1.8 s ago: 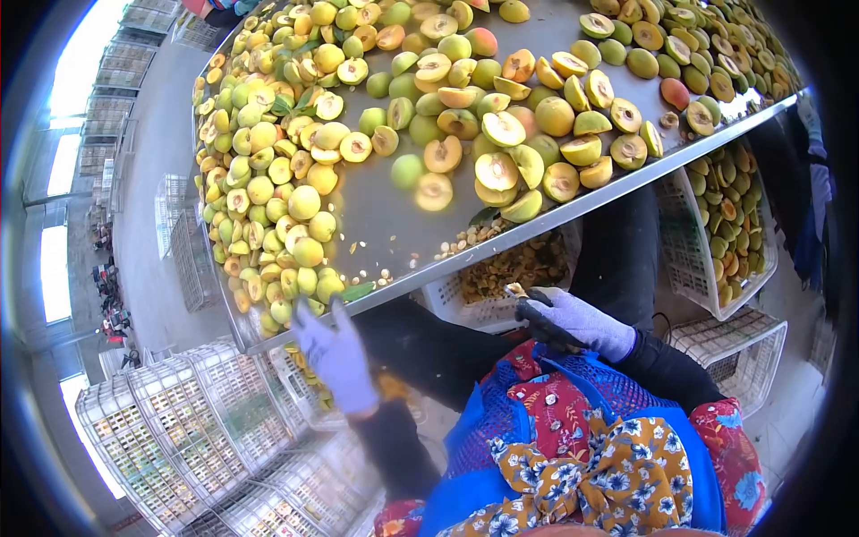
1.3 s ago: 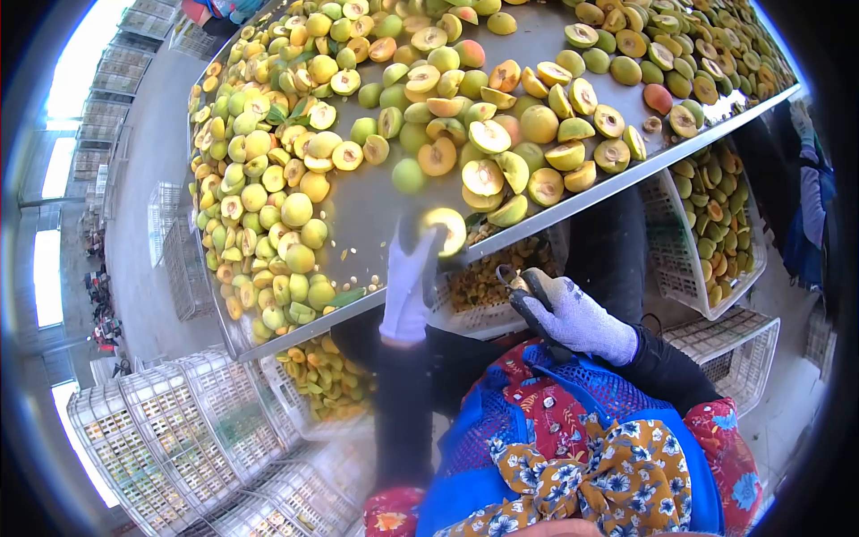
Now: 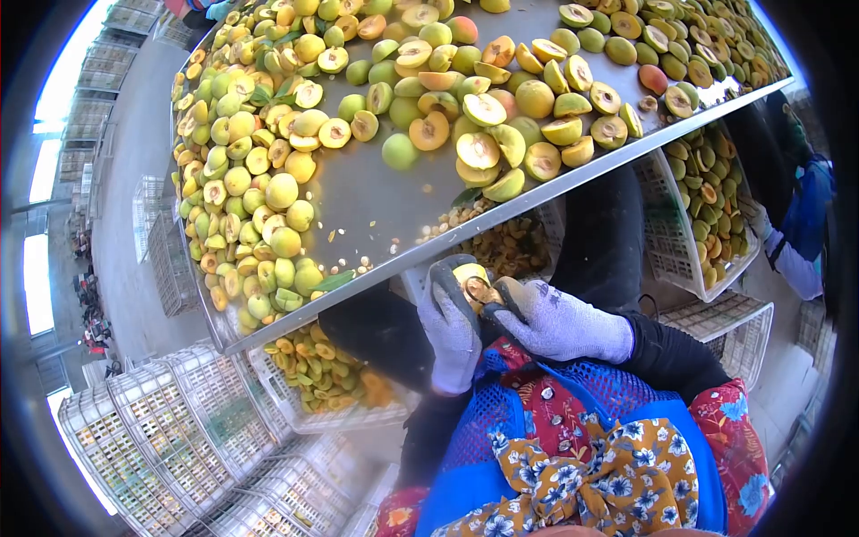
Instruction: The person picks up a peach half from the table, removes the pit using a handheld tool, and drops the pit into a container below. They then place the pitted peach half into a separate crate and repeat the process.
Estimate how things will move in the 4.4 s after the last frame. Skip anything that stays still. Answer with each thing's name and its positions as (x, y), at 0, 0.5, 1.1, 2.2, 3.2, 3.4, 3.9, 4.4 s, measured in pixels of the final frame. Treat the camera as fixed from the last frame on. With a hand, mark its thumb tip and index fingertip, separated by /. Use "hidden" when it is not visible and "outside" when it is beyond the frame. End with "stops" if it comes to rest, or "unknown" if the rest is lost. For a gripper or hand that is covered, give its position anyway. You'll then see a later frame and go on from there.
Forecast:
wooden-handled pitting tool: (489, 294) (499, 304) (518, 328) (508, 262) (510, 274) (512, 278) (541, 301) (546, 316)
yellow peach half: (471, 282) (480, 285) (494, 301) (306, 347) hidden hidden hidden hidden
green peach half: (399, 152) (399, 152) (399, 152) (399, 152) (496, 262) (496, 267) (511, 273) (524, 286)
left hand: (437, 270)/(464, 262) (451, 280)/(470, 268) (466, 283)/(501, 281) (314, 341)/(288, 338) (458, 234)/(490, 234) (458, 245)/(482, 241) (481, 252)/(505, 248) (498, 269)/(522, 265)
right hand: (494, 320)/(506, 300) (498, 320)/(497, 334) (510, 302)/(513, 335) (508, 284)/(522, 266) (516, 298)/(533, 282) (514, 306)/(531, 286) (535, 277)/(539, 313) (539, 291)/(548, 326)

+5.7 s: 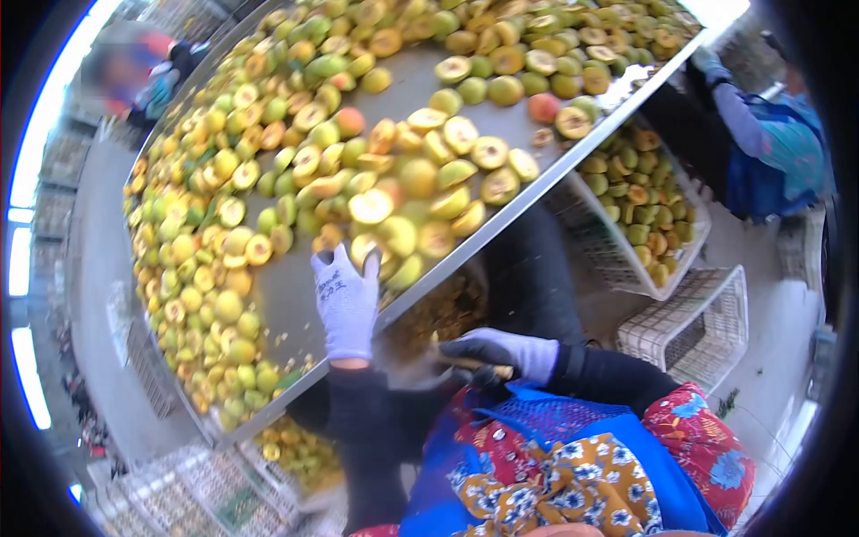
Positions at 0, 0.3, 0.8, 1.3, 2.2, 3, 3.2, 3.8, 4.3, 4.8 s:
wooden-handled pitting tool: (467, 361) (468, 334) (427, 360) (426, 372) (429, 379) (452, 403) (455, 406) (449, 377) (447, 344) (417, 373)
pale yellow peach half: (366, 251) (364, 298) (409, 353) (410, 360) (412, 364) (430, 371) (432, 372) hidden hidden hidden
yellow peach half: (369, 272) (369, 272) (369, 272) (369, 272) (369, 272) (369, 272) (369, 272) (369, 272) (353, 301) (400, 373)
left hand: (362, 264)/(334, 252) (366, 296)/(345, 278) (372, 348)/(403, 332) (384, 363)/(393, 345) (395, 372)/(402, 353) (402, 378)/(432, 359) (401, 378)/(431, 356) (287, 409)/(264, 413) (353, 297)/(333, 288) (365, 364)/(386, 350)
right hand: (445, 346)/(450, 370) (456, 341)/(462, 357) (439, 382)/(440, 359) (425, 394)/(433, 382) (428, 390)/(444, 405) (443, 380)/(451, 412) (444, 382)/(453, 414) (439, 358)/(432, 378) (449, 363)/(450, 355) (427, 389)/(437, 375)

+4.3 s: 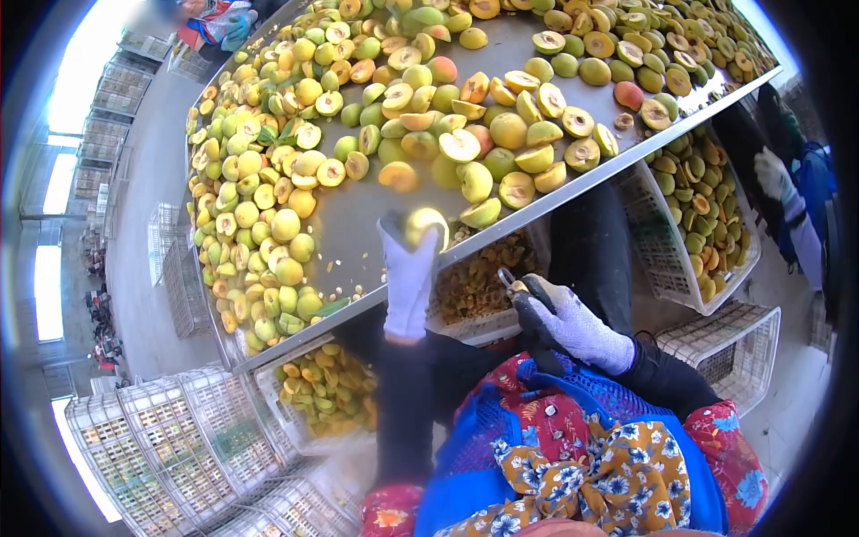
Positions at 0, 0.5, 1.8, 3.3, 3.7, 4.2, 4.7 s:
wooden-handled pitting tool: (517, 286) (478, 313) (514, 326) (493, 320) (502, 328) (522, 343) (514, 333)
yellow peach half: (427, 228) (461, 309) (422, 326) hidden hidden hidden hidden
orange-fleshed peach half: (397, 176) (397, 176) (397, 176) (477, 312) (488, 310) (496, 309) hidden
left hand: (429, 224)/(409, 213) (428, 292)/(451, 283) (380, 321)/(397, 309) (450, 294)/(470, 287) (464, 300)/(479, 292) (470, 291)/(494, 289) (319, 279)/(293, 265)
right hand: (516, 305)/(516, 300) (485, 331)/(498, 319) (519, 304)/(510, 341) (496, 341)/(512, 324) (498, 331)/(507, 352) (517, 322)/(520, 354) (501, 316)/(492, 328)

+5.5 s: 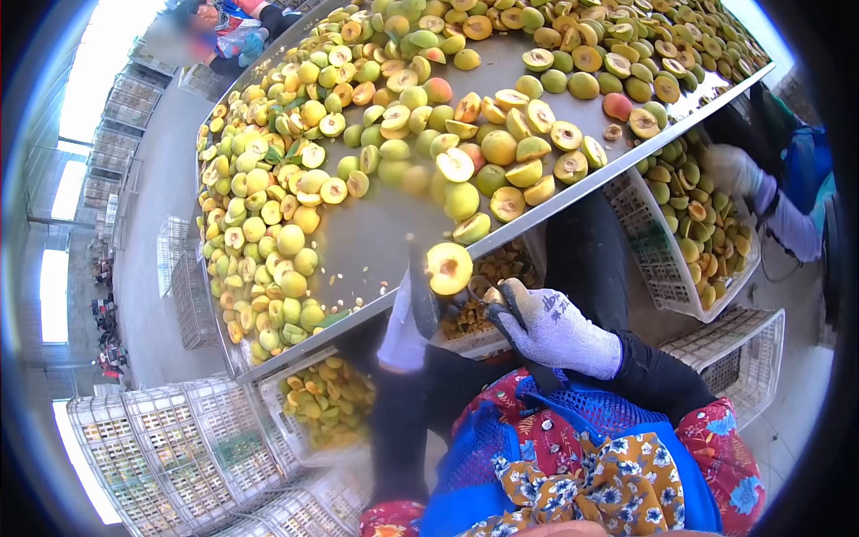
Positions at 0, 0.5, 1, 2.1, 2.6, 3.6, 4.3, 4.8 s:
wooden-handled pitting tool: (491, 294) (499, 322) (513, 318) (505, 320) (504, 322) (508, 331) (525, 365) (523, 359)
yellow-green peach half: (448, 268) (486, 306) (502, 304) (487, 310) (491, 307) (498, 322) (504, 328) (499, 333)
left hand: (413, 248)/(446, 250) (462, 294)/(477, 285) (480, 291)/(494, 288) (463, 300)/(474, 285) (470, 308)/(488, 285) (476, 306)/(492, 299) (481, 318)/(507, 314) (475, 324)/(505, 313)
right hand: (496, 314)/(506, 299) (498, 339)/(515, 328) (514, 335)/(530, 327) (508, 339)/(522, 326) (502, 329)/(500, 347) (508, 348)/(525, 341) (513, 339)/(511, 369) (515, 336)/(518, 368)

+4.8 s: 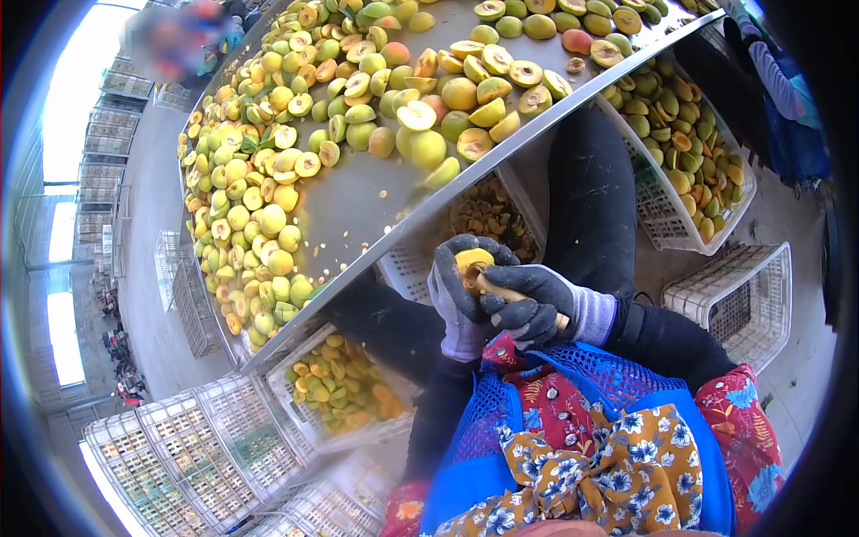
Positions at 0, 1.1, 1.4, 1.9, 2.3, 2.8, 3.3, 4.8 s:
wooden-handled pitting tool: (505, 291) (498, 214) (459, 197) (454, 222) (464, 235) (474, 256) (482, 213) (450, 259)
pale-fleshed peach half: (416, 115) (417, 113) (432, 190) (440, 213) (445, 209) hidden hidden hidden
yellow-green peach half: (427, 149) (427, 149) (427, 149) (427, 149) (427, 149) (427, 149) (409, 169) (438, 253)
left hand: (444, 255)/(478, 245) (423, 116)/(397, 111) (394, 174)/(428, 172) (410, 204)/(422, 196) (428, 204)/(423, 199) (311, 261)/(293, 263) (378, 159)/(401, 151) (403, 230)/(429, 224)
right hand: (493, 268)/(500, 300) (501, 227)/(504, 241) (476, 222)/(469, 210) (448, 225)/(461, 248) (460, 213)/(464, 249) (456, 240)/(452, 253) (486, 220)/(493, 233) (447, 275)/(457, 266)

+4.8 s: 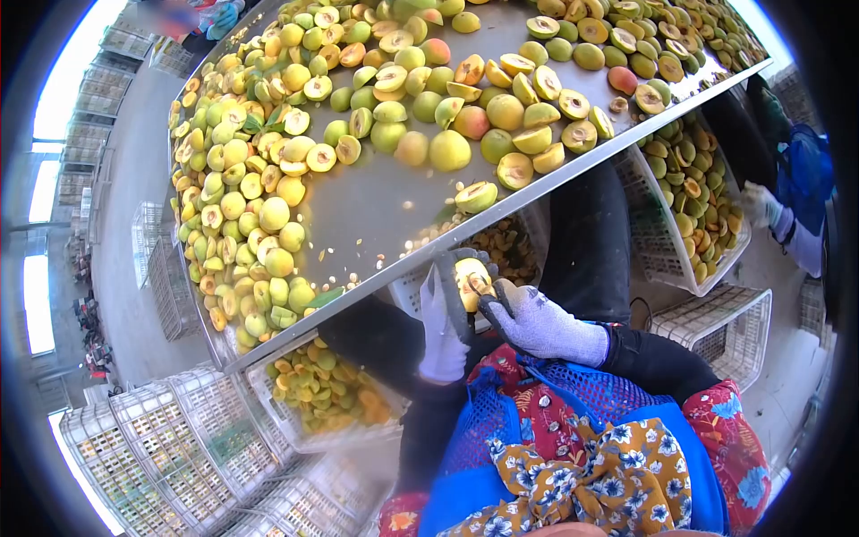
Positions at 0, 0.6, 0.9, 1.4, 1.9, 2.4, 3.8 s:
wooden-handled pitting tool: (486, 291) (523, 310) (522, 309) (518, 307) (525, 298) (501, 263) (513, 316)
yellow-green peach half: (471, 282) (493, 284) (495, 279) (328, 346) hidden hidden hidden
orange-blushed peach half: (412, 148) (412, 148) (412, 148) (412, 148) (417, 145) (449, 252) (480, 283)
left hand: (446, 259)/(469, 253) (474, 268)/(503, 266) (477, 265)/(503, 263) (334, 329)/(326, 324) (422, 155)/(410, 125) (419, 233)/(447, 231) (454, 274)/(477, 264)
right hand: (484, 309)/(489, 298) (510, 285)/(518, 316) (516, 280)/(519, 313) (509, 283)/(497, 302) (514, 277)/(508, 296) (508, 278)/(499, 256) (499, 293)/(503, 326)

